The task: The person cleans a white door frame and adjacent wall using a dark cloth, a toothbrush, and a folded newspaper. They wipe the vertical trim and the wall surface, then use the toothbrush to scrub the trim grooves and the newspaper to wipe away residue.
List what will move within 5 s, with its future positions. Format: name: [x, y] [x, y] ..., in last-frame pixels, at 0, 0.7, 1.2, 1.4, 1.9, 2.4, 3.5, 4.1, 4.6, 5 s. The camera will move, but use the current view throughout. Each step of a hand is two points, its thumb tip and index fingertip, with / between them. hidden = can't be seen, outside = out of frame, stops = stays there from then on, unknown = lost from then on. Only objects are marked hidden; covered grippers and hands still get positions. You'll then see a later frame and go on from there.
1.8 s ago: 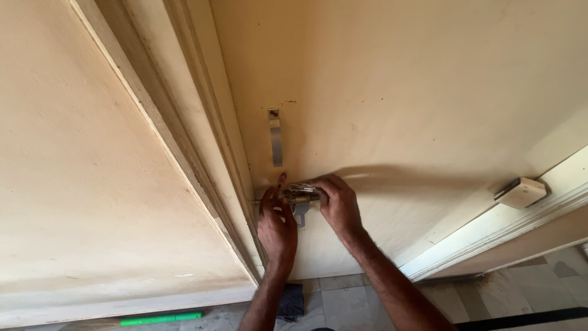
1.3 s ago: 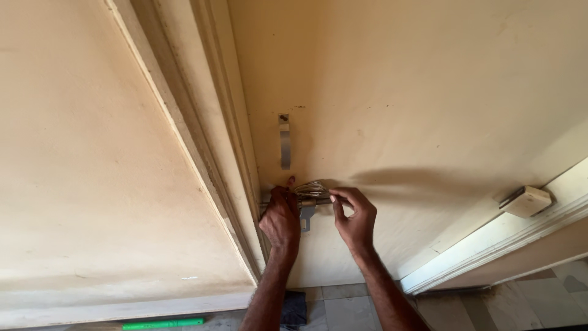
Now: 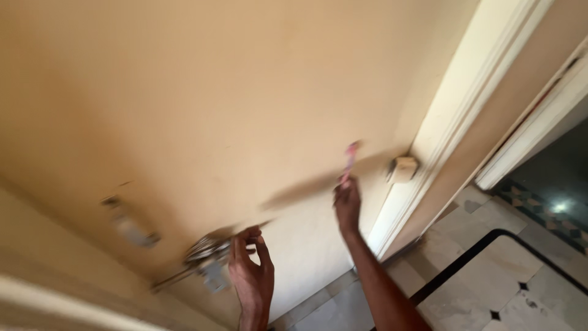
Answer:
pink and purple toothbrush: [349, 165] [469, 126] [491, 109] [477, 121] [485, 80] [504, 55] outside outside outside outside
left hand: [260, 236]/[257, 230] [416, 187]/[418, 181] [439, 154]/[435, 136] [454, 154]/[444, 126] [458, 151]/[445, 125] [479, 110]/[459, 87] [519, 55]/[524, 19] outside outside outside
right hand: [346, 180]/[340, 180] [486, 138]/[480, 132] [515, 110]/[503, 106] [500, 113]/[495, 109] [505, 79]/[502, 75] [522, 55]/[520, 51] outside outside outside outside

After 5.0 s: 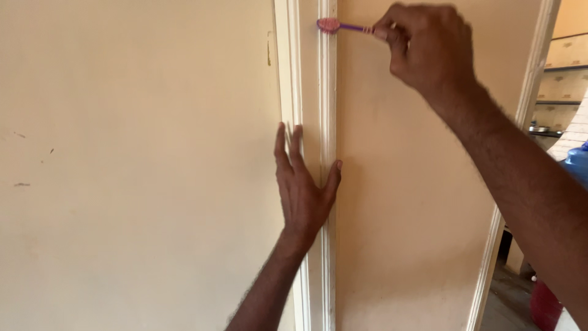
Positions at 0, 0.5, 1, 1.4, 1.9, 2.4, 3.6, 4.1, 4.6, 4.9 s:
pink and purple toothbrush: [354, 28] outside outside outside outside outside [325, 39] [332, 212] [332, 264] [335, 295]
left hand: [337, 163]/[294, 128] [341, 151]/[286, 111] [343, 140]/[288, 97] [338, 136]/[284, 88] [339, 138]/[285, 91] [338, 139]/[283, 93] [323, 179]/[287, 137] [296, 254]/[302, 233] outside/[282, 328] outside
right hand: [384, 32]/[385, 38] outside outside outside outside outside [359, 53]/[363, 47] [354, 218]/[358, 217] [350, 269]/[353, 266] [352, 295]/[353, 293]

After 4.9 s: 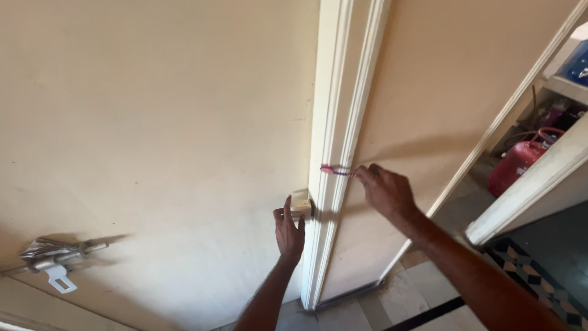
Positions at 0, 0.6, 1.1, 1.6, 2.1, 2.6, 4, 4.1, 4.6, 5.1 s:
pink and purple toothbrush: [342, 173] [329, 216] [308, 215] [321, 209] [317, 231] [324, 219] [336, 221] [339, 205] [336, 215] [327, 251]
wooden door stopper block: [300, 209] [309, 212] [312, 208] [307, 211] [302, 206] [304, 209] [309, 213] [307, 211] [308, 210] [310, 203]
left hand: [303, 219]/[289, 200] [303, 221]/[295, 210] [291, 209]/[299, 211] [301, 206]/[295, 212] [294, 196]/[305, 207] [294, 199]/[297, 212] [298, 206]/[301, 215] [297, 206]/[301, 214] [299, 208]/[298, 216] [302, 262]/[303, 261]
right hand: [359, 174]/[360, 173] [339, 223]/[339, 219] [315, 225]/[319, 224] [325, 224]/[329, 222] [323, 238]/[326, 236] [333, 226]/[335, 226] [346, 227]/[347, 227] [352, 215]/[352, 214] [348, 219]/[349, 219] [336, 255]/[337, 252]

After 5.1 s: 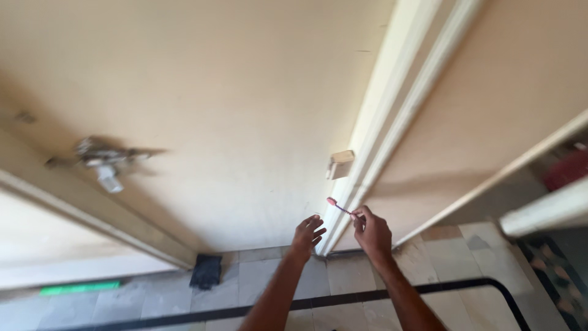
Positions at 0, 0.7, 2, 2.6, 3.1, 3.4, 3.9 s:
pink and purple toothbrush: [345, 211] [217, 250] [137, 148] [140, 152] [144, 179] [134, 153] [18, 136]
left hand: [316, 216]/[317, 215] [205, 238]/[211, 237] [137, 158]/[150, 163] [130, 156]/[148, 161] [122, 155]/[142, 158] [89, 164]/[102, 162] outside
right hand: [353, 217]/[354, 214] [222, 260]/[222, 250] [149, 148]/[150, 146] [148, 163]/[146, 157] [155, 187]/[154, 183] [133, 170]/[134, 163] [29, 148]/[27, 140]

